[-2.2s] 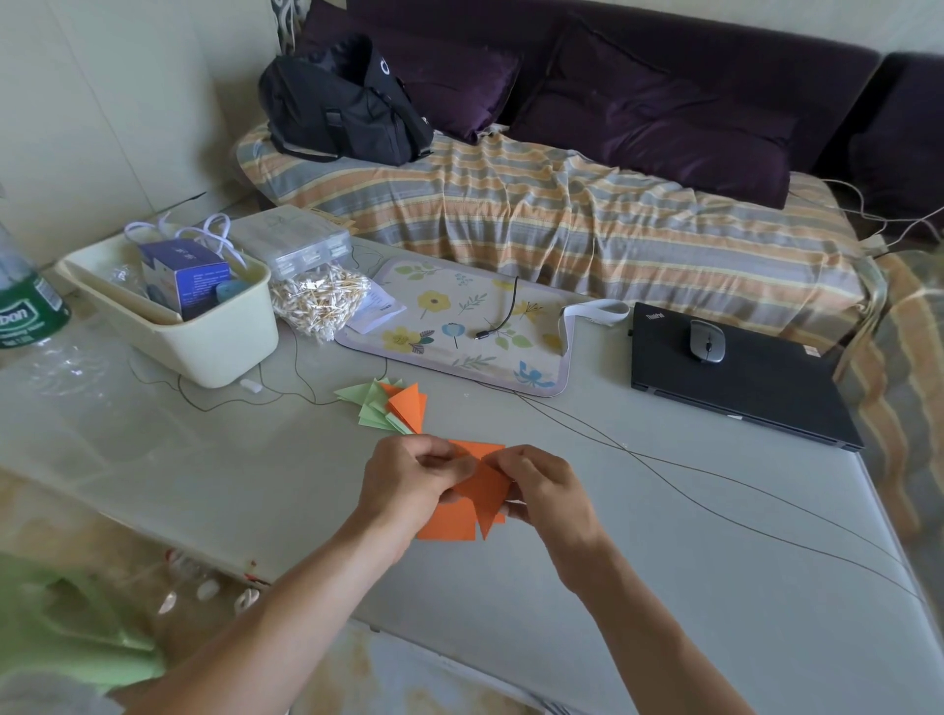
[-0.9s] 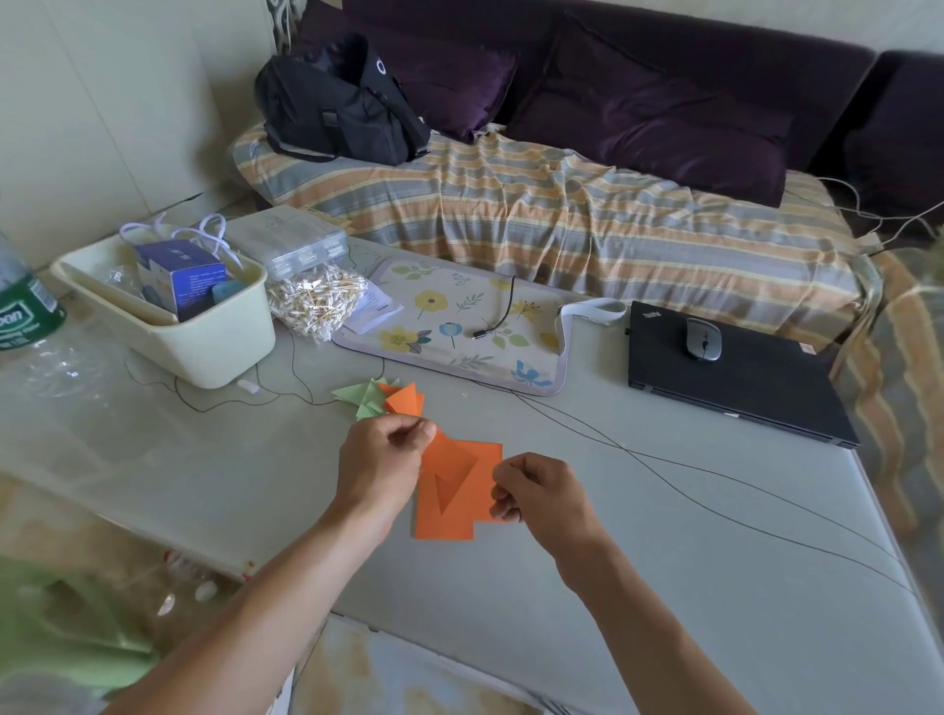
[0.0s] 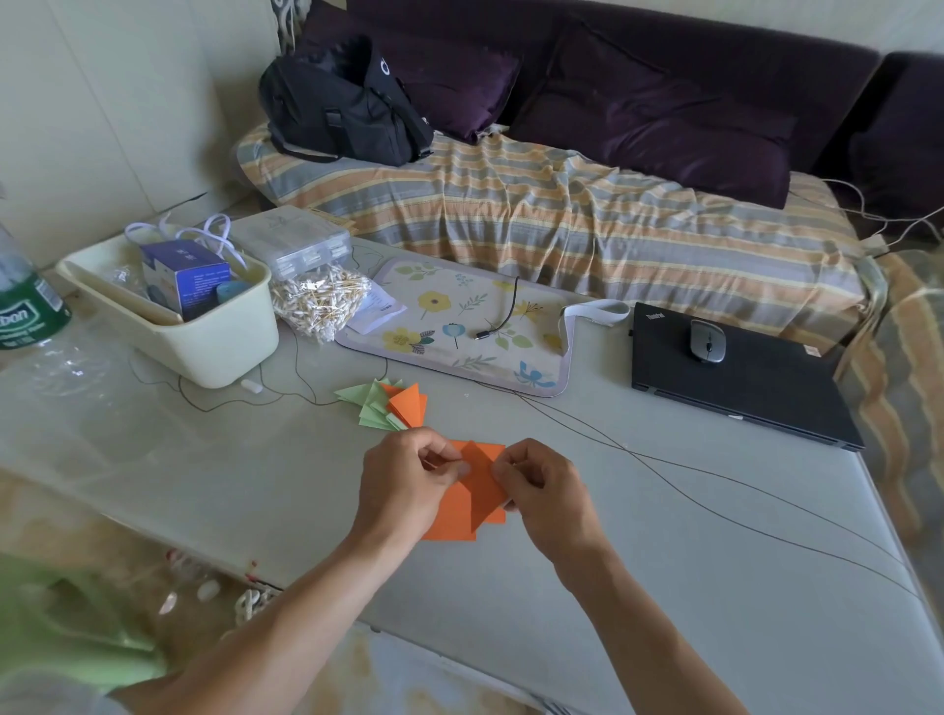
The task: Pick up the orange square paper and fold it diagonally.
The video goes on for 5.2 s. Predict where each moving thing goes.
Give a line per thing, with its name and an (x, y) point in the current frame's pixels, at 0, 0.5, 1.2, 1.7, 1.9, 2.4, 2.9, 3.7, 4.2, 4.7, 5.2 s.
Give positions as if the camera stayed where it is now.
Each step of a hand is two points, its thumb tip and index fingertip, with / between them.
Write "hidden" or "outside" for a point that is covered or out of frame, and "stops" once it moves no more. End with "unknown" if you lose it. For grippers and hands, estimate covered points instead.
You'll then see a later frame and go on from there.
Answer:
orange paper folded into a point: (479, 484) (484, 478) (483, 493) (481, 503) (492, 499) (489, 488) (484, 466) (495, 476) (484, 482) (482, 504) (479, 507)
left hand: (467, 465)/(458, 461) (466, 458)/(459, 452) (477, 457)/(480, 460) (482, 476)/(489, 488) (493, 485)/(495, 494) (478, 477)/(484, 491) (455, 476)/(472, 454) (478, 468)/(468, 478) (479, 467)/(469, 466) (475, 468)/(470, 484) (461, 465)/(470, 484)
right hand: (500, 468)/(497, 479) (496, 465)/(490, 478) (492, 471)/(493, 489) (493, 468)/(488, 476) (504, 460)/(499, 468) (501, 463)/(498, 479) (509, 480)/(498, 473) (506, 466)/(485, 484) (502, 479)/(481, 500) (497, 476)/(503, 476) (493, 481)/(487, 481)

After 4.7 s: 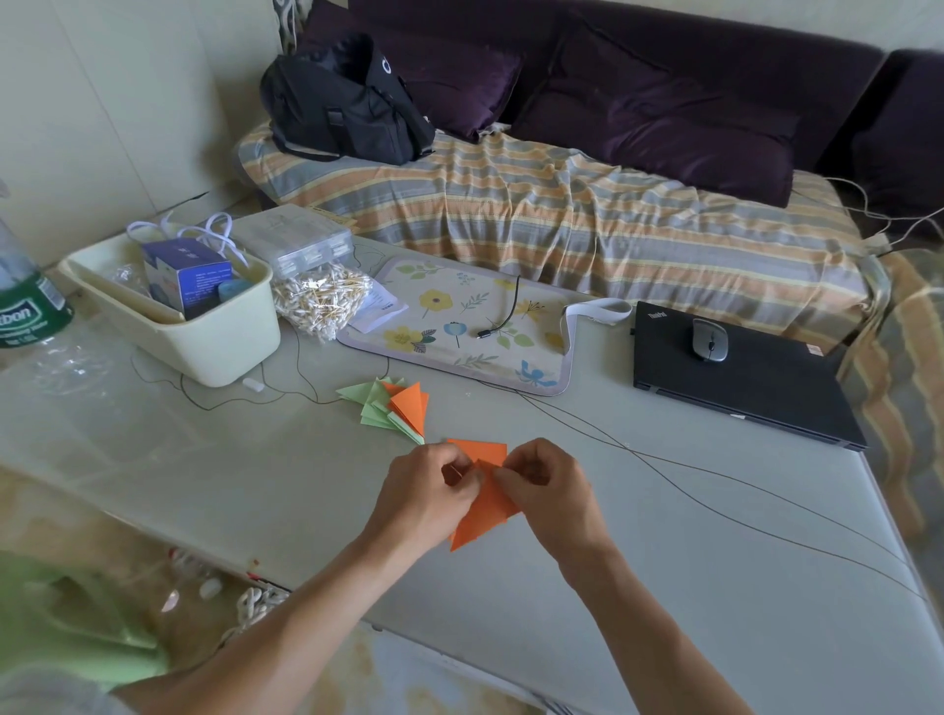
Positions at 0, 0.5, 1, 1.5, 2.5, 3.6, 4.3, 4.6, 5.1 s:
left hand: (476, 467)/(471, 483) (463, 463)/(471, 483) (471, 470)/(477, 485) (472, 464)/(477, 477) (475, 470)/(474, 471) (456, 473)/(466, 481) (470, 476)/(473, 483) (462, 461)/(462, 469) (463, 456)/(461, 464)
right hand: (498, 475)/(505, 475) (494, 480)/(489, 480) (491, 475)/(488, 485) (491, 479)/(492, 495) (482, 468)/(487, 494) (486, 475)/(489, 494) (494, 479)/(491, 489) (499, 470)/(497, 485) (511, 469)/(507, 480)

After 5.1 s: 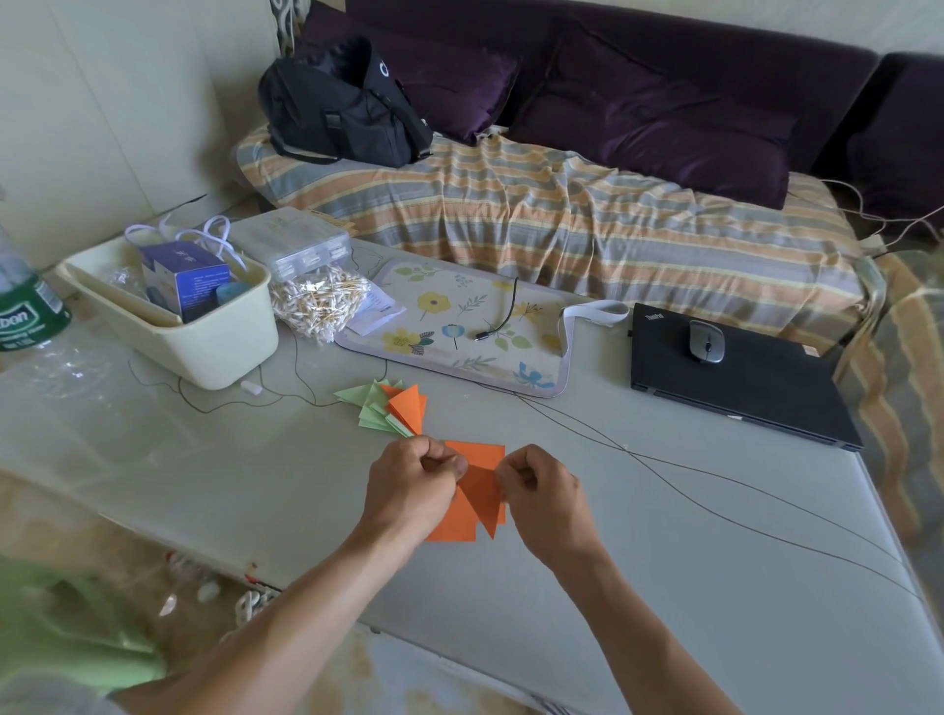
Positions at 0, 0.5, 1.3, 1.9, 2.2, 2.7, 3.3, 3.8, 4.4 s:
orange paper folded into a point: (481, 492) (491, 487) (478, 510) (478, 504) (478, 505) (475, 500) (467, 490) (460, 479) (450, 466)
left hand: (461, 457)/(459, 466) (437, 475)/(480, 474) (463, 479)/(471, 488) (458, 473)/(466, 480) (467, 478)/(470, 486) (454, 477)/(464, 484) (439, 469)/(448, 479) (448, 459)/(440, 459) (422, 476)/(425, 486)
right hand: (509, 471)/(505, 482) (517, 477)/(511, 470) (486, 488)/(485, 493) (495, 479)/(493, 492) (492, 483)/(490, 494) (492, 480)/(491, 492) (517, 474)/(509, 487) (503, 473)/(500, 485) (490, 490)/(486, 507)

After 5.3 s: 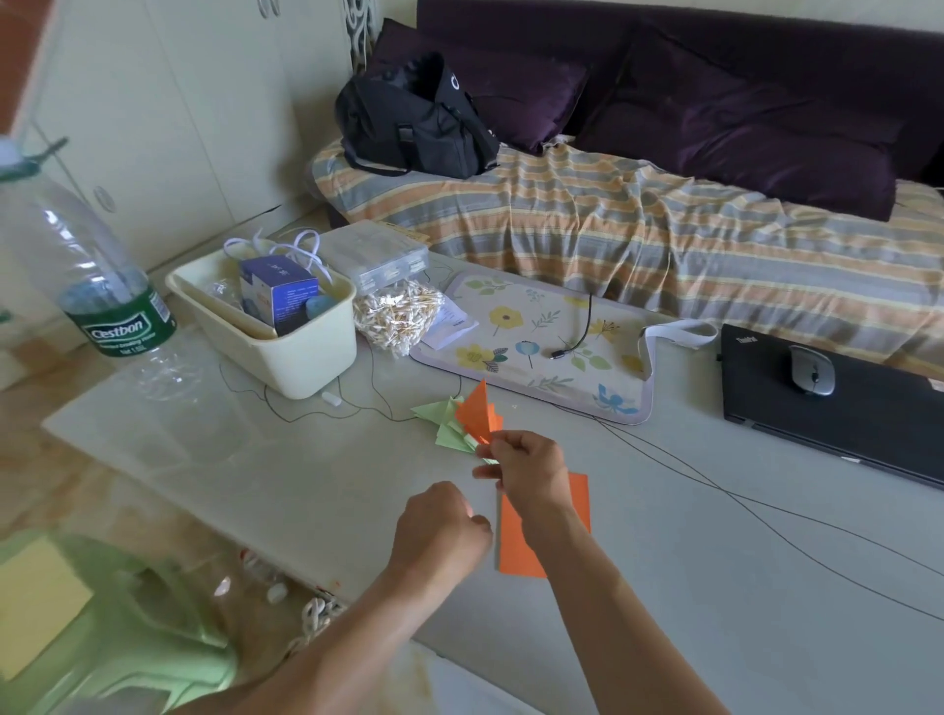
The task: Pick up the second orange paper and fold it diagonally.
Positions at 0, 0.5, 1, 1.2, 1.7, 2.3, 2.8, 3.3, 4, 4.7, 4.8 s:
orange paper sheet: (518, 540) (518, 540) (526, 534) (525, 530) (567, 528) (594, 518) (566, 514) (576, 547) (575, 549) (577, 536) (572, 521)
left hand: (468, 519)/(466, 522) (473, 530)/(475, 523) (487, 548)/(480, 533) (506, 543)/(498, 554) (526, 510)/(538, 532) (557, 497)/(570, 517) (553, 456)/(539, 514) (589, 508)/(582, 521) (578, 503)/(581, 506) (584, 496)/(597, 477) (577, 486)/(584, 468)
right hand: (502, 450)/(489, 445) (526, 513)/(544, 480) (520, 543)/(532, 498) (512, 544)/(528, 520) (584, 509)/(592, 505) (635, 502)/(638, 500) (609, 526)/(604, 522) (603, 499)/(594, 501) (589, 502)/(583, 502) (596, 493)/(590, 497) (591, 500)/(584, 513)

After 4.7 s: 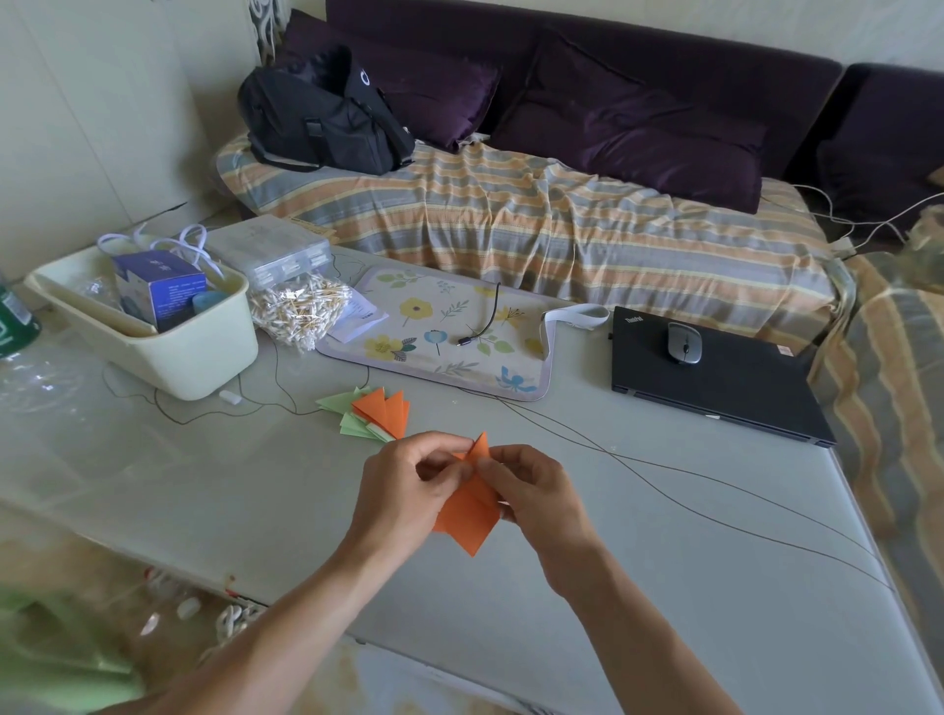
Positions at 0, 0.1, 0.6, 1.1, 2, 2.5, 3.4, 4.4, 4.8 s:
left hand: (467, 464)/(477, 445) (460, 455)/(465, 438) (463, 462)/(473, 440) (435, 463)/(459, 462) (445, 474)/(472, 472) (461, 485)/(470, 479) (474, 481)/(480, 472) (460, 449)/(460, 452) (461, 467)/(468, 458)
right hand: (480, 460)/(477, 465) (475, 467)/(470, 481) (484, 463)/(487, 443) (483, 485)/(483, 490) (492, 486)/(485, 491) (488, 486)/(483, 491) (482, 465)/(475, 476) (464, 488)/(465, 508) (473, 480)/(487, 508)

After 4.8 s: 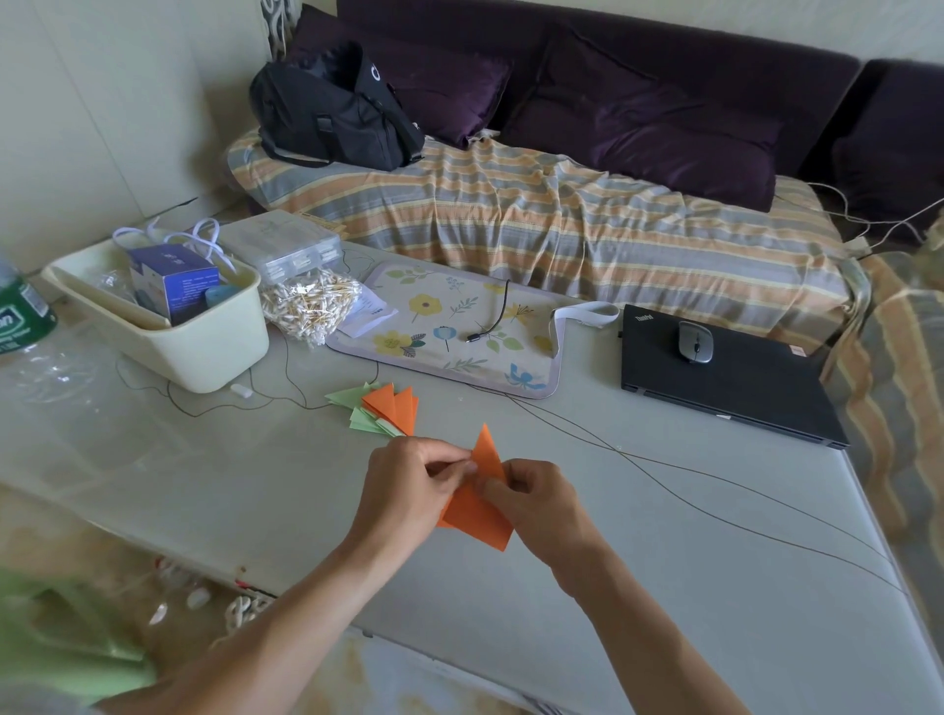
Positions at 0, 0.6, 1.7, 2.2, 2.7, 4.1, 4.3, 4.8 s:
orange paper sheet: (479, 500) (478, 503) (475, 510) (468, 515) (463, 509) (475, 484) stops
left hand: (471, 463)/(478, 454) (470, 460)/(474, 458) (469, 456)/(473, 458) (465, 445)/(466, 450) (458, 437)/(458, 451) (467, 456)/(484, 451) (469, 460)/(483, 452) (460, 455)/(471, 451)
right hand: (483, 476)/(496, 505) (474, 474)/(488, 507) (484, 461)/(484, 488) (478, 469)/(484, 494) (475, 469)/(481, 493) (502, 452)/(496, 465) (506, 452)/(496, 465) (493, 456)/(484, 474)

